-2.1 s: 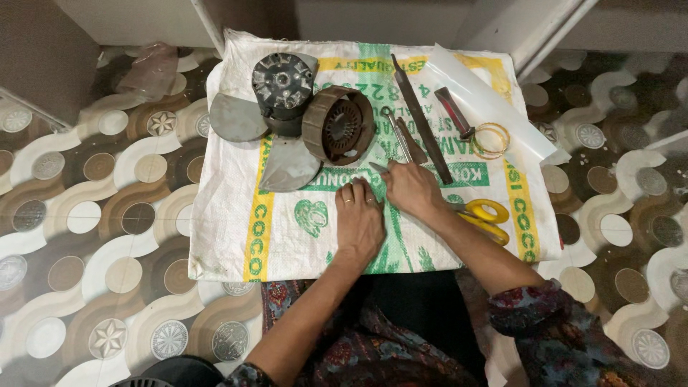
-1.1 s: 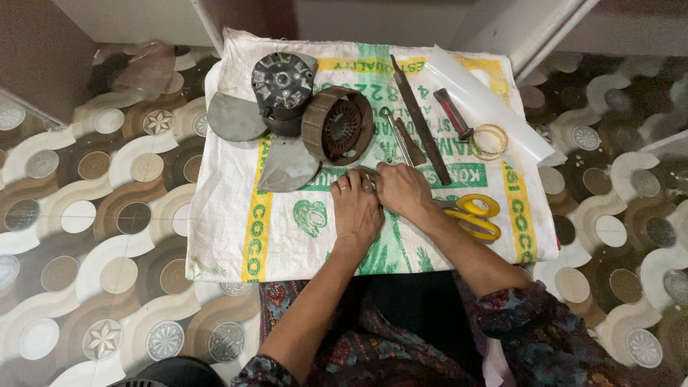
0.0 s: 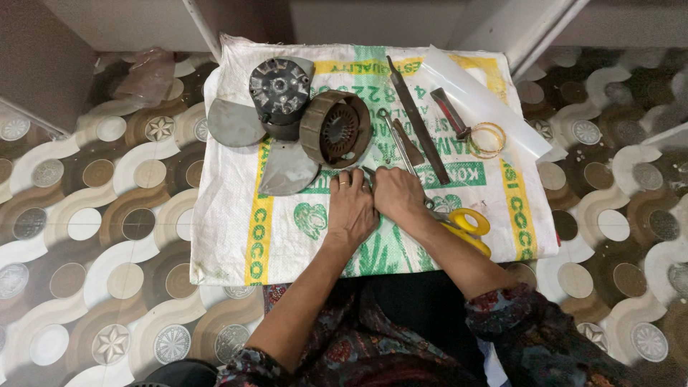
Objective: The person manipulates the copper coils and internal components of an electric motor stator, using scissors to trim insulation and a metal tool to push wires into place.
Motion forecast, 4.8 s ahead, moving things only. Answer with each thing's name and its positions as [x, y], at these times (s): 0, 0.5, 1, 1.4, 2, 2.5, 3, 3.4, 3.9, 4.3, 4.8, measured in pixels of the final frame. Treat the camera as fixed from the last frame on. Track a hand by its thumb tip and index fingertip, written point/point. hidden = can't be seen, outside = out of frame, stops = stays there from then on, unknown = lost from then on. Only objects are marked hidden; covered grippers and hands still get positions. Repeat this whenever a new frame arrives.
small white insulation piece: [368, 172] [369, 170] [370, 167] [372, 165] [367, 158] [368, 166] [370, 170] [370, 171] [370, 160] [368, 164] [369, 149]
yellow-handled scissors: [455, 224] [441, 207] [441, 196] [450, 198] stops
left hand: [369, 201]/[360, 186] [371, 185]/[363, 180] [369, 192]/[365, 183] [364, 161]/[369, 158] [361, 152]/[361, 157] [363, 165]/[363, 160] [362, 170]/[363, 165] [363, 164]/[363, 160] [370, 165]/[369, 159] [364, 157]/[363, 157] [374, 97]/[351, 77]
right hand: [384, 184]/[385, 185] [381, 129]/[390, 140] [381, 171]/[375, 155] [379, 165]/[374, 155] [374, 165]/[367, 150] [375, 174]/[372, 158] [376, 180]/[375, 168] [373, 175]/[374, 170] [375, 169]/[377, 166] [371, 172]/[371, 163] [370, 156]/[375, 154]

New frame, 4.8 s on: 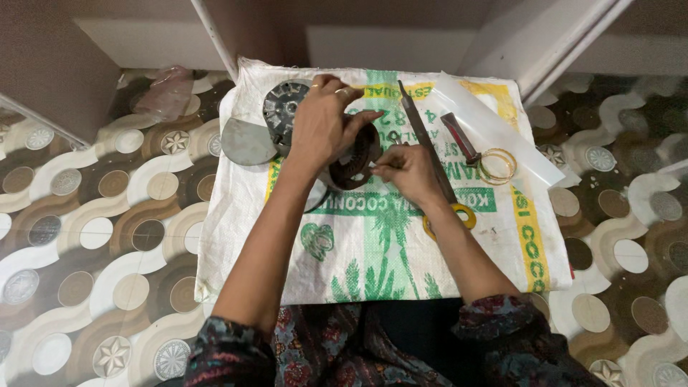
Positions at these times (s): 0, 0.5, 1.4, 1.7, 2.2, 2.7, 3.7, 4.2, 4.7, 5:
brown round motor stator: [347, 153] [355, 158] [355, 159] [356, 159] [353, 159] [355, 157] [354, 160] stops
left hand: [376, 115]/[354, 95] [382, 127]/[385, 117] [377, 130]/[384, 116] [374, 128]/[382, 116] [372, 128]/[379, 116] [370, 125]/[378, 113] [371, 127]/[379, 116] [376, 134]/[385, 121] [378, 135]/[386, 122] [376, 139]/[388, 127]
right hand: [373, 172]/[378, 170] [369, 175]/[370, 171] [368, 173]/[368, 168] [369, 175]/[369, 172] [364, 176]/[363, 171] [375, 179]/[366, 171] [370, 177]/[370, 173] [373, 173]/[371, 169] [362, 175]/[379, 138] [362, 179]/[365, 155]

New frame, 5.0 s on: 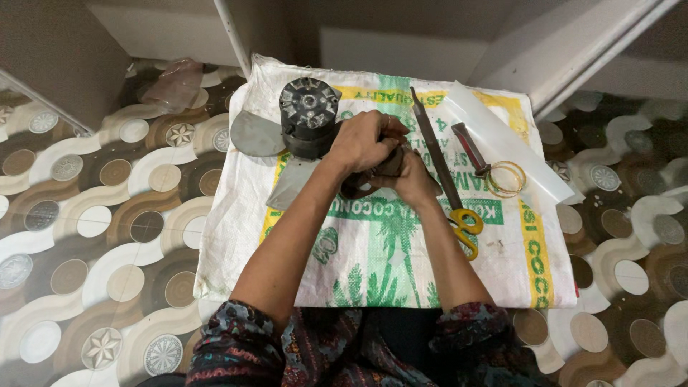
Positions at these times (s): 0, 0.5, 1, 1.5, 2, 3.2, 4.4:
left hand: [390, 143]/[403, 132] [392, 142]/[403, 131] [393, 144]/[404, 134] [390, 146]/[403, 134] [391, 146]/[403, 134] [377, 121]/[382, 113] [375, 125]/[383, 118]
right hand: [372, 183]/[376, 159] [369, 181]/[372, 151] [371, 185]/[369, 147] [371, 181]/[369, 138] [373, 183]/[374, 134] [382, 172]/[380, 164] [373, 179]/[372, 172]

